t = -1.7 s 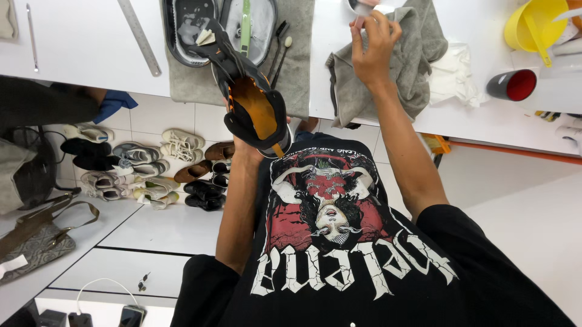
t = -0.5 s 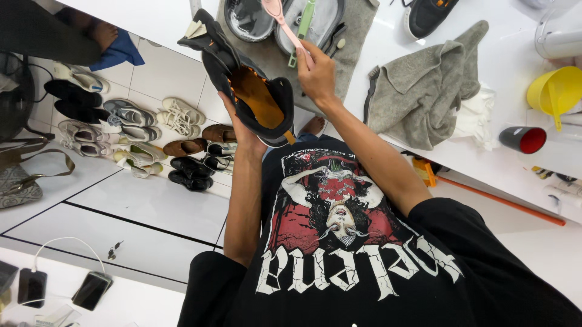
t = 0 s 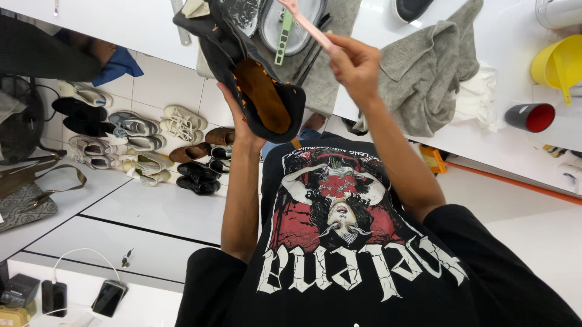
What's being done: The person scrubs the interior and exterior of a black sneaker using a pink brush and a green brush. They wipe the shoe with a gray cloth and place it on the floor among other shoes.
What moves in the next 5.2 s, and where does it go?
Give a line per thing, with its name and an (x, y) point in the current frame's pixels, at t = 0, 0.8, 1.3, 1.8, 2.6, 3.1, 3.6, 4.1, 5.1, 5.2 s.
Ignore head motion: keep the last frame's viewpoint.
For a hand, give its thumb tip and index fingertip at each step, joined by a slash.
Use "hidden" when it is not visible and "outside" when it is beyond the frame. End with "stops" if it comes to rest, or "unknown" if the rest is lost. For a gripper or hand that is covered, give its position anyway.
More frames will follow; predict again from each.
black sneaker with orange insole: (250, 77) (351, 66) (375, 92) (363, 104) (353, 109) (353, 109) (354, 106) (355, 105) stops
pink long-handled brush: (309, 25) (377, 111) (387, 112) (396, 114) (370, 122) (368, 122) (371, 117) (372, 113) (366, 107) (357, 122)
left hand: (221, 90)/(264, 80) (333, 54)/(349, 60) (373, 71)/(374, 90) (356, 92)/(375, 113) (352, 102)/(354, 125) (355, 101)/(346, 118) (352, 101)/(346, 119) (352, 98)/(348, 119) (349, 100)/(343, 118) (346, 94)/(354, 113)
right hand: (330, 54)/(323, 41) (394, 151)/(380, 136) (393, 118)/(389, 125) (392, 128)/(394, 93) (358, 156)/(361, 166) (359, 167)/(363, 176) (359, 158)/(363, 169) (360, 150)/(365, 162) (361, 149)/(371, 156) (353, 171)/(366, 177)

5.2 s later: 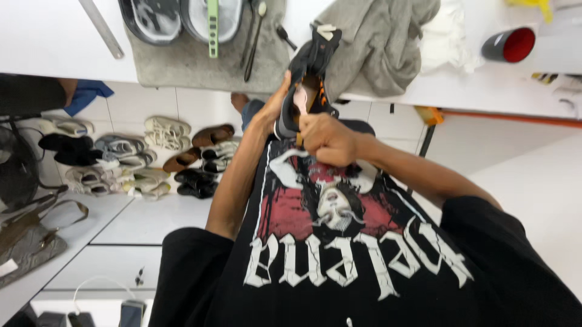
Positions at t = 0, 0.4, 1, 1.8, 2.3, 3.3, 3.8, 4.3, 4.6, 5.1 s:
black sneaker with orange insole: (306, 80) (309, 80) (313, 66) (311, 73) (310, 78) (341, 72) (340, 45) (314, 43) (317, 43) (317, 51)
pink long-handled brush: (302, 105) (316, 84) (307, 100) (310, 104) (309, 118) (344, 82) (340, 64) (318, 69) (319, 69) (319, 90)
left hand: (295, 75)/(313, 93) (302, 76)/(312, 92) (299, 68)/(312, 87) (299, 72)/(310, 87) (296, 71)/(310, 96) (326, 64)/(331, 60) (318, 43)/(317, 38) (291, 117)/(283, 73) (309, 98)/(288, 68) (304, 93)/(286, 73)
right hand: (310, 158)/(326, 161) (317, 130)/(331, 133) (310, 146)/(325, 151) (310, 150)/(322, 157) (306, 163)/(316, 172) (330, 139)/(336, 145) (318, 126)/(325, 130) (301, 120)/(308, 123) (289, 128)/(306, 124) (301, 130)/(309, 141)

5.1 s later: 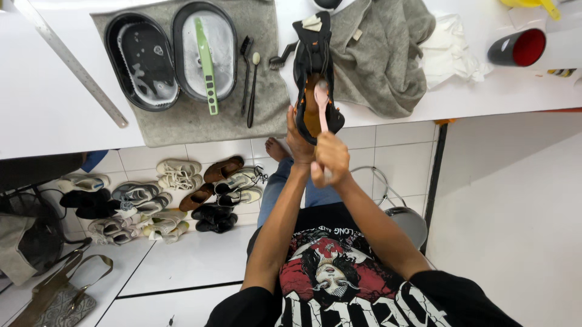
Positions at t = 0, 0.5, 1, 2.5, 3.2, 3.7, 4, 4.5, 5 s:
black sneaker with orange insole: (315, 77) (314, 75) (314, 75) (311, 73) (310, 79) (320, 79) (304, 83) (299, 95) (310, 74)
pink long-handled brush: (324, 123) (319, 127) (318, 109) (317, 111) (325, 137) (381, 71) (338, 61) (228, 10) (154, 42)
left hand: (307, 121)/(286, 105) (326, 123)/(289, 103) (324, 139)/(293, 123) (315, 119)/(290, 106) (315, 118)/(291, 106) (310, 138)/(285, 99) (289, 134)/(265, 101) (289, 134)/(267, 105) (286, 135)/(270, 109)
right hand: (312, 168)/(321, 175) (309, 169)/(314, 178) (294, 136)/(305, 152) (309, 144)/(315, 158) (357, 149)/(356, 162) (450, 71)/(455, 54) (391, 47)/(388, 32) outside outside/(182, 1)

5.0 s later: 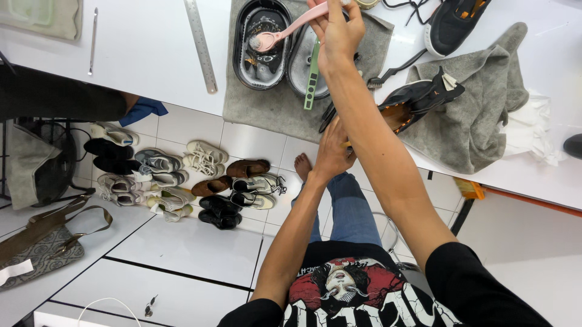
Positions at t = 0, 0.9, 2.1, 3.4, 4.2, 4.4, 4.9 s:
black sneaker with orange insole: (409, 102) (408, 103) (402, 104) (399, 102) stops
pink long-handled brush: (296, 25) (325, 27) (445, 105) (402, 112) (417, 104) (403, 110) (406, 110)
left hand: (358, 150)/(358, 120) (358, 154)/(357, 117) (373, 138)/(364, 108) (370, 136)/(361, 109) (372, 142)/(364, 110) stops
right hand: outside/(338, 0) (380, 13)/(378, 15) (534, 96)/(511, 84) (476, 91)/(446, 102) (495, 80)/(461, 93) (471, 84)/(446, 98) (480, 83)/(453, 96)

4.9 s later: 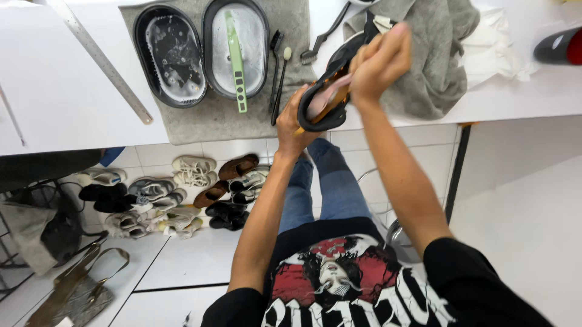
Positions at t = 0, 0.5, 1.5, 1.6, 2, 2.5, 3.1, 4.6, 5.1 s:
pink long-handled brush: (338, 86) (352, 77) (358, 76) (363, 73) (349, 83) (344, 82) (375, 65) (342, 85) (340, 91)
right hand: (404, 34)/(383, 55) (423, 22)/(399, 40) (426, 25)/(406, 49) (441, 31)/(416, 51) (415, 42)/(396, 60) (404, 36)/(393, 56) (458, 22)/(438, 43) (394, 35)/(389, 52) (381, 43)/(384, 58)

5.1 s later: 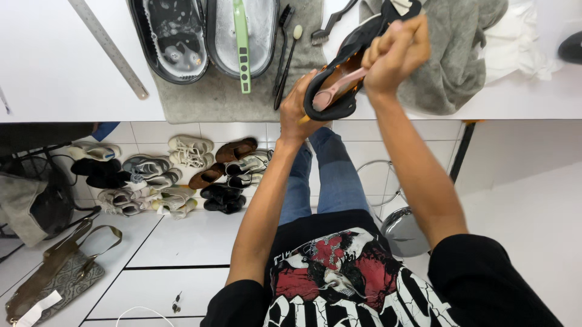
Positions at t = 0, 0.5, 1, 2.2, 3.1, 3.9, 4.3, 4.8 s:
pink long-handled brush: (350, 79) (351, 84) (362, 74) (364, 83) (420, 74) (387, 67) (368, 73) (367, 74)
left hand: (330, 105)/(313, 79) (331, 103)/(314, 80) (332, 107)/(314, 79) (339, 109)/(316, 78) (341, 110)/(315, 76) (332, 109)/(317, 81) stops
right hand: (400, 29)/(401, 46) (396, 41)/(404, 57) (434, 18)/(409, 32) (388, 68)/(395, 72) (405, 70)/(402, 75) (391, 48)/(382, 82) (361, 54)/(365, 85) (353, 66)/(364, 93)

